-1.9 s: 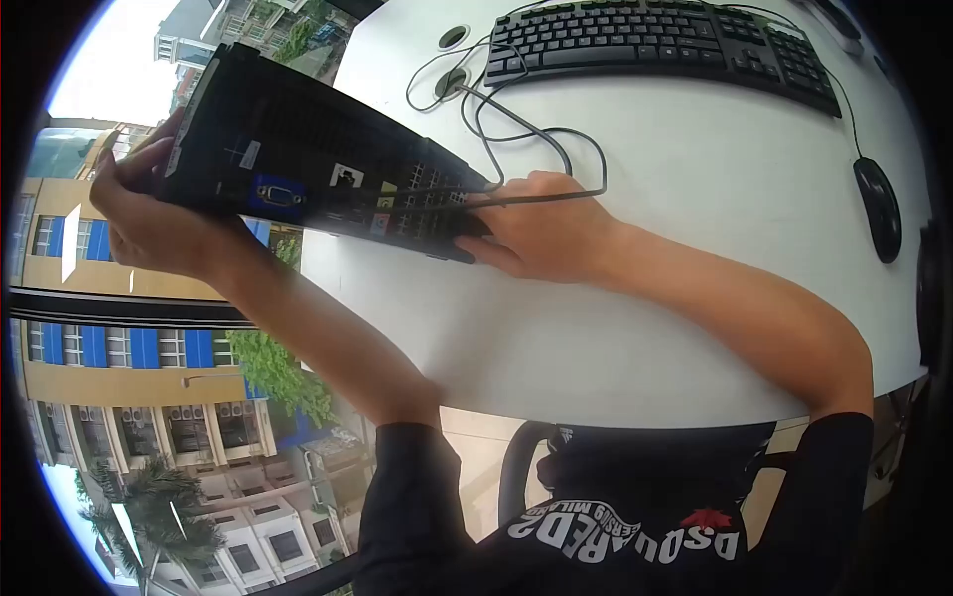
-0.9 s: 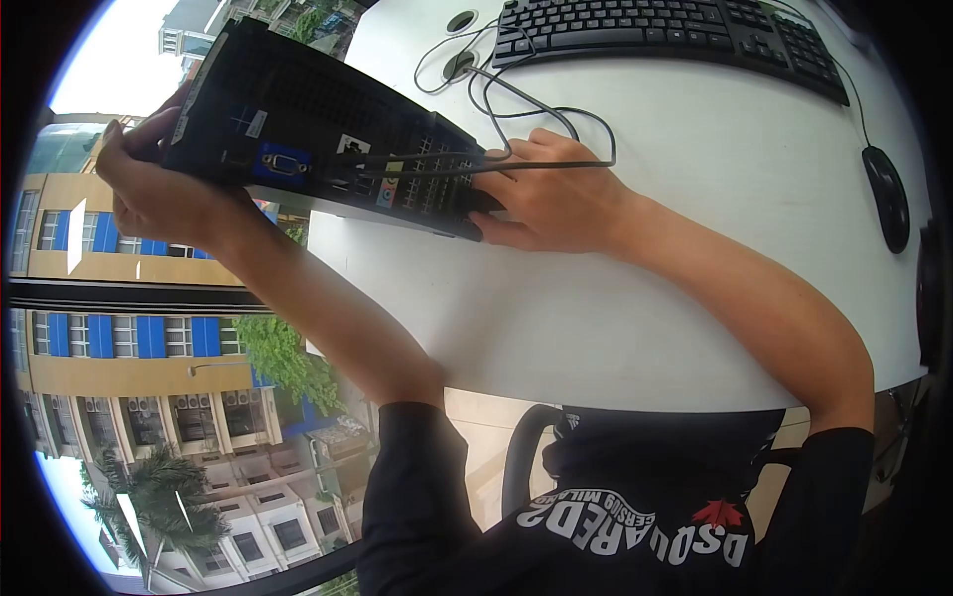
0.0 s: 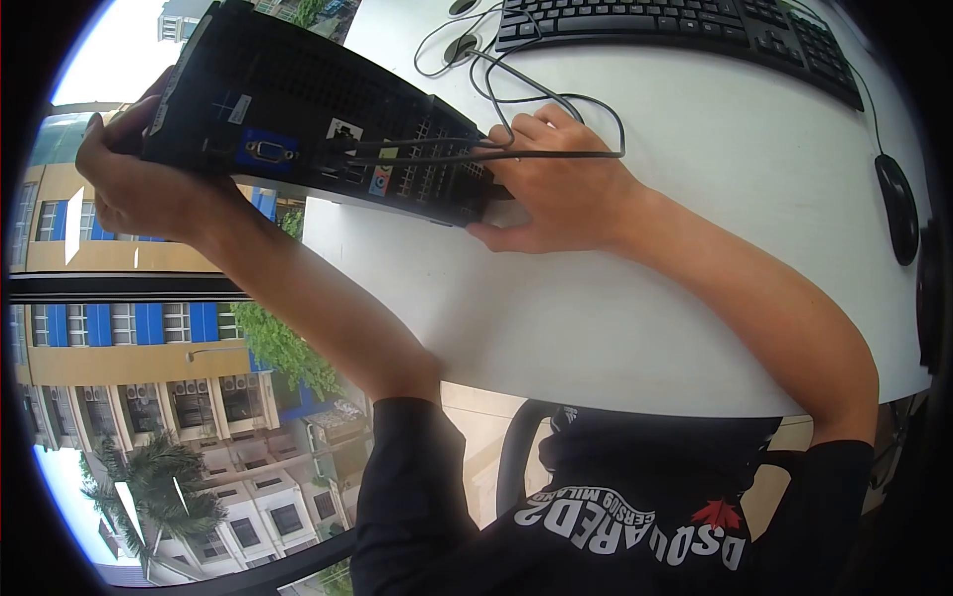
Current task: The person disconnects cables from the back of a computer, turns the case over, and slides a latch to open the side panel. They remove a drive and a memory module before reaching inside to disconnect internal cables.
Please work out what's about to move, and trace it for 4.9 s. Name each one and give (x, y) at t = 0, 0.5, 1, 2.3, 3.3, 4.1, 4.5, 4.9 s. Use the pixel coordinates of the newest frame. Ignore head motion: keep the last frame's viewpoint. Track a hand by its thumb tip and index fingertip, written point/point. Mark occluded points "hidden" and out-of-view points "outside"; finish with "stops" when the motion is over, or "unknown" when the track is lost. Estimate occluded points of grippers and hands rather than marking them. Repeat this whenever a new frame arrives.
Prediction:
left hand: (99, 133)/(164, 88) (103, 132)/(163, 89) (87, 142)/(148, 98) (99, 131)/(158, 96) (92, 137)/(109, 141) (98, 141)/(148, 105) (95, 134)/(163, 88) (108, 123)/(163, 85)
right hand: (480, 214)/(506, 171) (481, 213)/(499, 172) (467, 214)/(493, 188) (489, 210)/(506, 184) (494, 207)/(512, 180) (568, 162)/(594, 172) (572, 150)/(593, 167) (568, 146)/(588, 164)

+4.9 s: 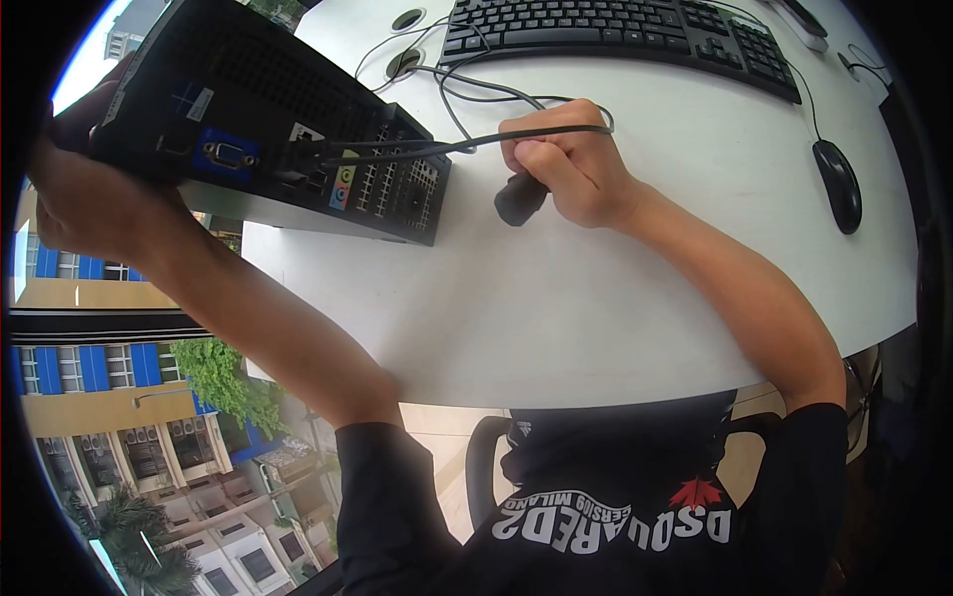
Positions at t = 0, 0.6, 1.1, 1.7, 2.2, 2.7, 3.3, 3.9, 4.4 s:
black computer case: (268, 131) (261, 131) (279, 129) (251, 163) (194, 153) (229, 123) (220, 131) (218, 123) (242, 118)
thick black power cable: (536, 104) (669, 143) (752, 122) (737, 86) stops
thin black USB cable: (432, 143) (432, 143) (432, 143) (432, 143) (432, 143) (432, 143) (398, 146) (350, 142) outside
right hand: (529, 152)/(546, 170) (750, 317)/(774, 325) unknown

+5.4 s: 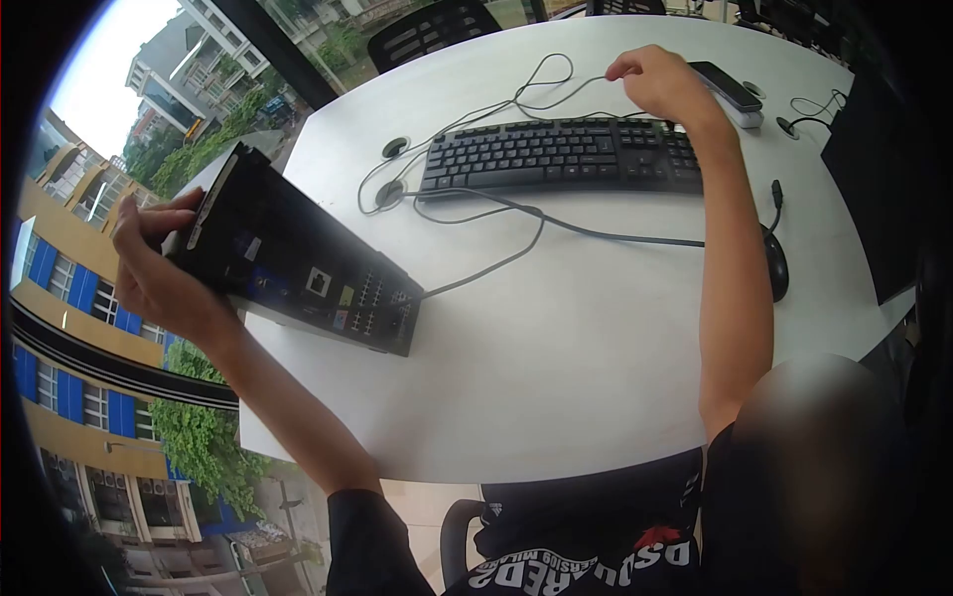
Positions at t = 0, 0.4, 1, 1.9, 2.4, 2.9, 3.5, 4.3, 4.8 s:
black computer case: (290, 256) (286, 265) (266, 255) (285, 262) (291, 260) (289, 258) (249, 281) (231, 304) (214, 362)
thin black USB cable: (573, 92) (557, 113) stops
thin black USB cable: (530, 246) (530, 246) (528, 244) (537, 196) (605, 121) (666, 181) stops
left hand: (125, 203)/(177, 218) (122, 207)/(187, 213) (122, 207)/(188, 211) (123, 206)/(182, 210) (131, 204)/(180, 220) (130, 200)/(182, 210) (188, 312)/(203, 299) (267, 351)/(246, 330) (302, 399)/(236, 350)
right hand: (634, 82)/(618, 78) (383, 244)/(415, 240) (336, 313)/(357, 300) (527, 218)/(484, 193) (556, 102)/(550, 94) (597, 42)/(610, 39) (360, 318)/(371, 227) (336, 352)/(341, 243) (329, 460)/(328, 348)

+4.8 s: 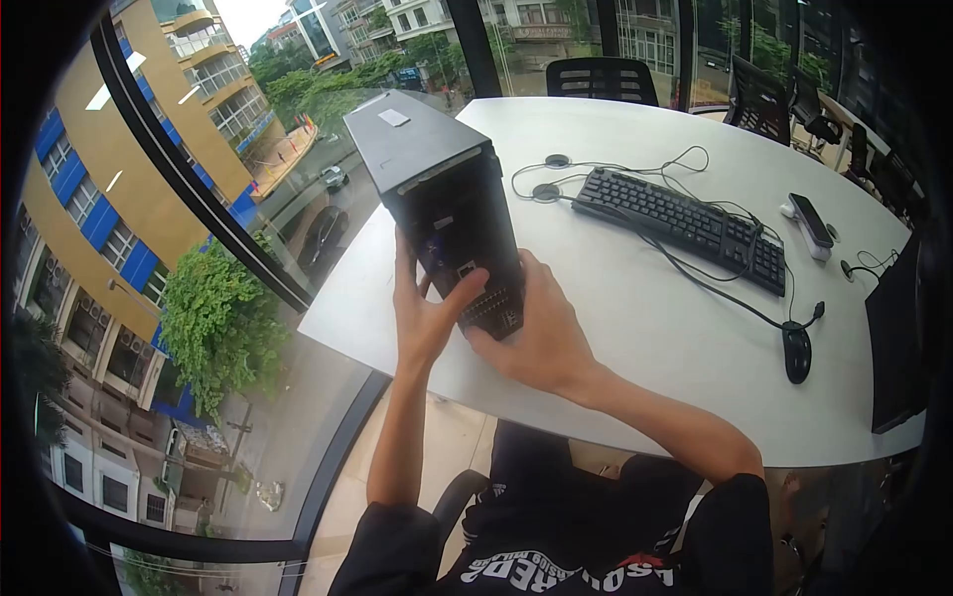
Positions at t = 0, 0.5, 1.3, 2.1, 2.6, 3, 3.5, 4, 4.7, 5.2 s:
black computer case: (444, 209) (441, 223) (422, 205) (397, 215) (417, 204) (463, 186) (444, 178) (416, 188) (409, 194) (409, 194)
computer side panel: hidden (490, 220) (464, 211) (409, 235) (422, 224) (461, 204) (448, 194) (429, 204) stops
left hand: (482, 277)/(417, 225) (488, 278)/(398, 247) (488, 267)/(374, 264) (346, 311)/(316, 256) (331, 294)/(323, 270) (319, 272)/(327, 260) (338, 243)/(347, 241) (327, 262)/(360, 246) (341, 261)/(361, 247) (343, 262)/(362, 249)
right hand: (477, 332)/(521, 253) (516, 294)/(507, 260) (443, 161)/(435, 170) (519, 197)/(512, 200) (517, 152)/(489, 167) (520, 144)/(497, 161) (552, 134)/(520, 145) (537, 89)/(513, 81) (396, 211)/(413, 185) (390, 205)/(410, 188)

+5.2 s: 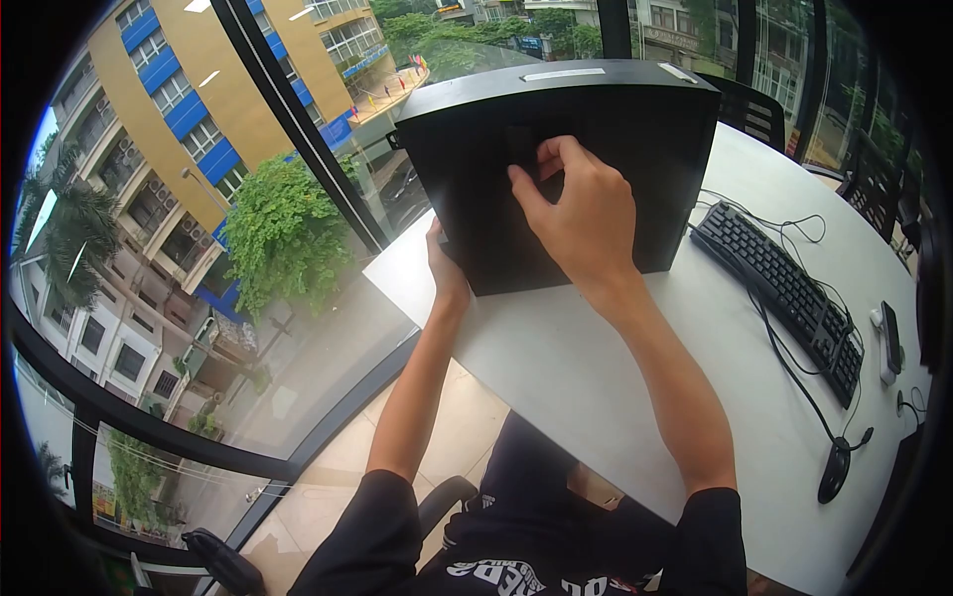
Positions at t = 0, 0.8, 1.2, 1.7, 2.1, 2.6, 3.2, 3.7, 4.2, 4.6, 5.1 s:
computer side panel: (558, 188) (560, 190) (562, 200) (571, 231) (573, 296) (586, 360) (585, 378) (585, 378) (587, 383) (587, 382) (586, 397)
left hand: (435, 218)/(461, 209) (442, 222)/(461, 215) (439, 223)/(460, 215) (446, 226)/(464, 216) (451, 221)/(468, 205) (446, 222)/(467, 205) (461, 230)/(466, 212) (464, 234)/(464, 210) (457, 223)/(461, 211) (455, 222)/(460, 211) (459, 229)/(461, 208)
right hand: (515, 175)/(544, 163) (503, 185)/(536, 163) (505, 198)/(541, 175) (512, 246)/(555, 226) (526, 333)/(567, 306) (522, 470)/(571, 414) (574, 464)/(543, 453) (577, 444)/(559, 431) (570, 448)/(560, 434) (571, 441)/(563, 439) (578, 455)/(574, 448)

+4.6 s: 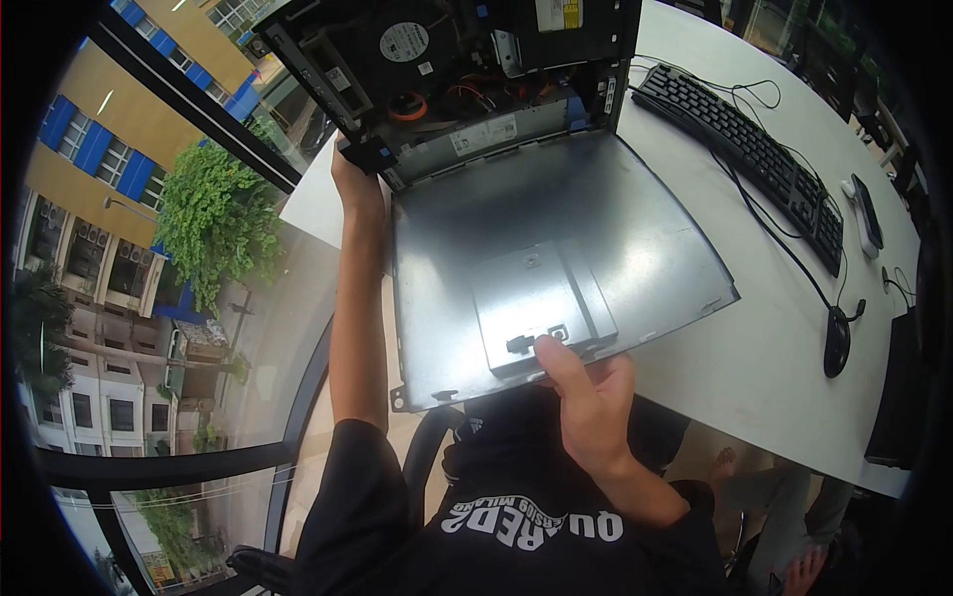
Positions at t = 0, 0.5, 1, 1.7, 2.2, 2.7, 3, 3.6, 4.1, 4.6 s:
left hand: (359, 130)/(363, 117) (365, 136)/(363, 114) (356, 136)/(357, 116) (293, 118)/(335, 92) (373, 117)/(352, 100) (405, 142)/(350, 122) (392, 147)/(346, 119) (345, 168)/(329, 134) (368, 141)/(339, 125) (368, 141)/(337, 128)
right hand: (545, 342)/(536, 342) (559, 359)/(551, 350) (561, 355)/(556, 349) (560, 368)/(538, 359) (573, 397)/(546, 383) (676, 437)/(652, 417) (747, 261)/(729, 265) unknown

